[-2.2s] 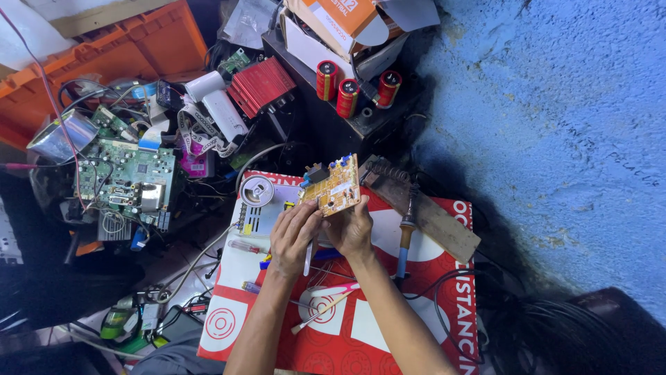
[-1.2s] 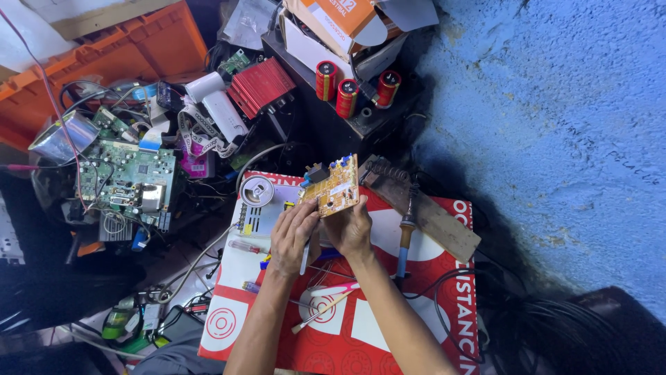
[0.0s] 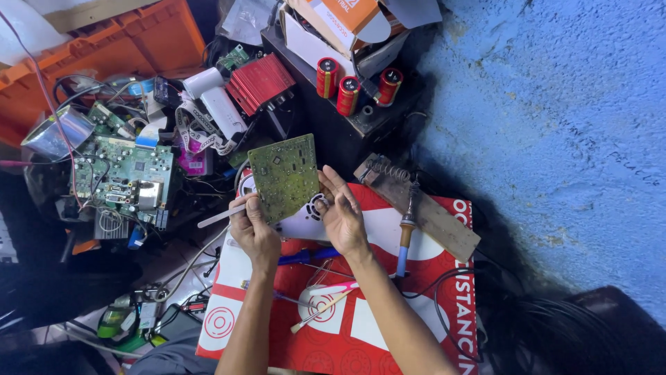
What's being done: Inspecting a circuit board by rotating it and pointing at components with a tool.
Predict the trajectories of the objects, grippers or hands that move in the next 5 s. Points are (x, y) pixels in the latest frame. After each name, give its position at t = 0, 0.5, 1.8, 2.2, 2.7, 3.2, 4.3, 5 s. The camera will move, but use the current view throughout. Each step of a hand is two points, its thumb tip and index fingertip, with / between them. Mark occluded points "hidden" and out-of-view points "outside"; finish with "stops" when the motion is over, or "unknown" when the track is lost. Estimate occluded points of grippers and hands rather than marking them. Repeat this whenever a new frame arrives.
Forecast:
green and tan circuit board: (284, 177) (292, 181) (298, 178) (299, 179) (299, 182) (303, 183) (304, 184) (309, 188)
metal tweezers: (226, 215) (230, 209) (238, 204) (239, 203) (239, 203) (243, 200) stops
left hand: (251, 200)/(258, 197) (256, 197)/(264, 196) (265, 195)/(272, 194) (267, 195)/(267, 192) (254, 197)/(265, 193) (263, 195)/(271, 189) (265, 193)/(270, 190) (269, 195)/(274, 192)
right hand: (340, 194)/(327, 168) (322, 202)/(329, 171) (322, 200)/(333, 172) (321, 200)/(333, 171) (315, 201)/(330, 172) (317, 204)/(337, 179) (318, 203)/(338, 179) (310, 203)/(337, 180)

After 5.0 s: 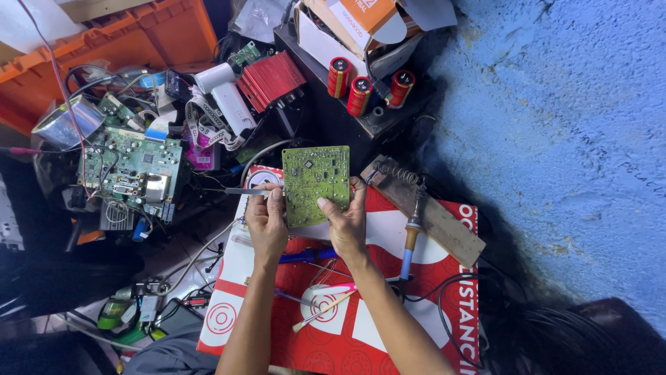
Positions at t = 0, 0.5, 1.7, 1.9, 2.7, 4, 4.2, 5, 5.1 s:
green and tan circuit board: (316, 185) (319, 188) (330, 198) (328, 204) (326, 212) (322, 213) (316, 215) (319, 191) (313, 184)
metal tweezers: (254, 192) (256, 194) (261, 206) (265, 210) (270, 213) (266, 213) (261, 212) (247, 208) (247, 207)
left hand: (276, 191)/(281, 189) (278, 193)/(283, 192) (270, 203)/(287, 199) (268, 210)/(287, 204) (273, 212)/(291, 207) (270, 212)/(290, 206) (264, 213)/(282, 205) (261, 202)/(278, 197) (259, 200)/(274, 197)
right hand: (317, 200)/(345, 179) (318, 197)/(346, 182) (314, 202)/(344, 192) (317, 202)/(347, 195) (348, 198)/(350, 199) (340, 198)/(348, 205) (336, 201)/(345, 211) (317, 201)/(347, 189) (316, 201)/(343, 186)

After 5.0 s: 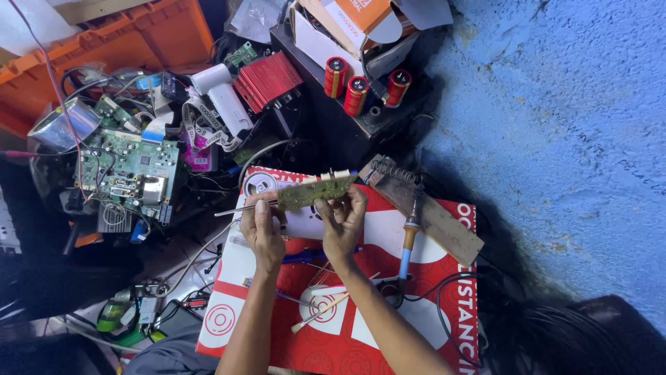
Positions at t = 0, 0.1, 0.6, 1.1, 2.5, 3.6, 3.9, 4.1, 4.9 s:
green and tan circuit board: (316, 191) (310, 184) (308, 182) (307, 184) (305, 183) (311, 173) stops
metal tweezers: (245, 208) (244, 208) (244, 202) (244, 199) (243, 195) (245, 167) (245, 173) (246, 181) (247, 184)
left hand: (258, 202)/(275, 197) (257, 200)/(272, 197) (263, 195)/(278, 196) (263, 194)/(278, 197) (266, 187)/(274, 188) (268, 164)/(278, 172) (266, 167)/(276, 173) (266, 176)/(276, 180) (271, 180)/(279, 183)

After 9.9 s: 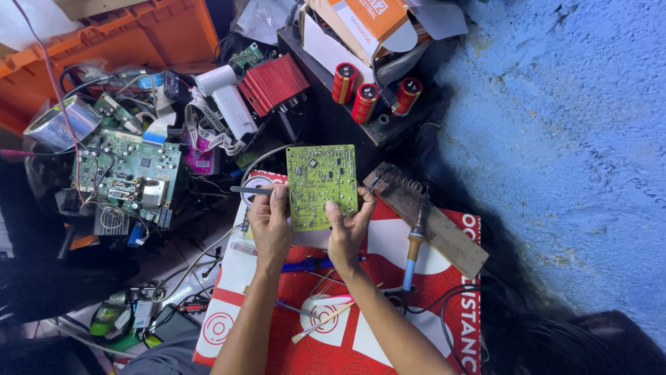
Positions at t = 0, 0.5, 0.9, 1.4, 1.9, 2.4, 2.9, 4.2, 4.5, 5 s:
green and tan circuit board: (322, 186) (323, 186) (323, 186) (324, 183) (328, 184) (336, 187) (339, 191) (335, 189) stops
metal tweezers: (257, 191) (260, 191) (260, 192) (261, 193) (269, 197) (274, 198) (273, 199) (266, 197) stops
left hand: (282, 187)/(291, 189) (281, 185)/(292, 187) (284, 186)/(291, 189) (282, 186)/(291, 186) (286, 189)/(294, 197) (295, 191)/(304, 192) (294, 195)/(305, 186) (287, 192)/(299, 186) stops
right hand: (325, 202)/(351, 192) (326, 203)/(353, 191) (325, 205)/(355, 192) (325, 204)/(355, 189) (330, 212)/(366, 181) (344, 224)/(368, 188) (343, 229)/(374, 195) (347, 233)/(341, 239) (345, 229)/(344, 240) (348, 237)/(351, 246)

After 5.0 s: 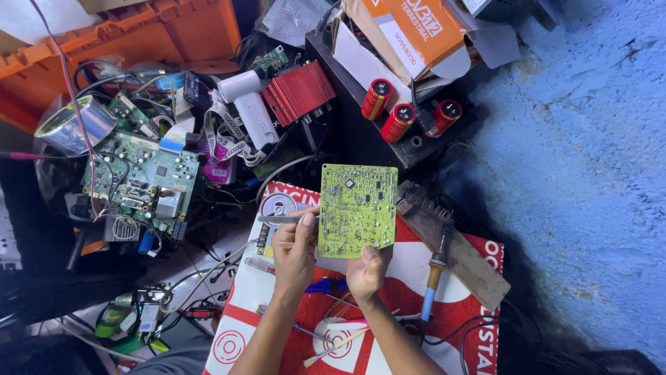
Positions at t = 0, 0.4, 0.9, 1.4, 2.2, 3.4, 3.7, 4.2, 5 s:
metal tweezers: (285, 219) (284, 220) (283, 220) (283, 220) (282, 219) (280, 227) (280, 226) (277, 222) (271, 229)
right hand: (368, 259)/(370, 268) (361, 252)/(363, 256) (363, 255)/(371, 267) (361, 261)/(365, 252) (358, 253)/(360, 241) (346, 237)/(378, 215) (344, 235)/(381, 211) (348, 237)/(380, 215) (343, 234)/(377, 202)

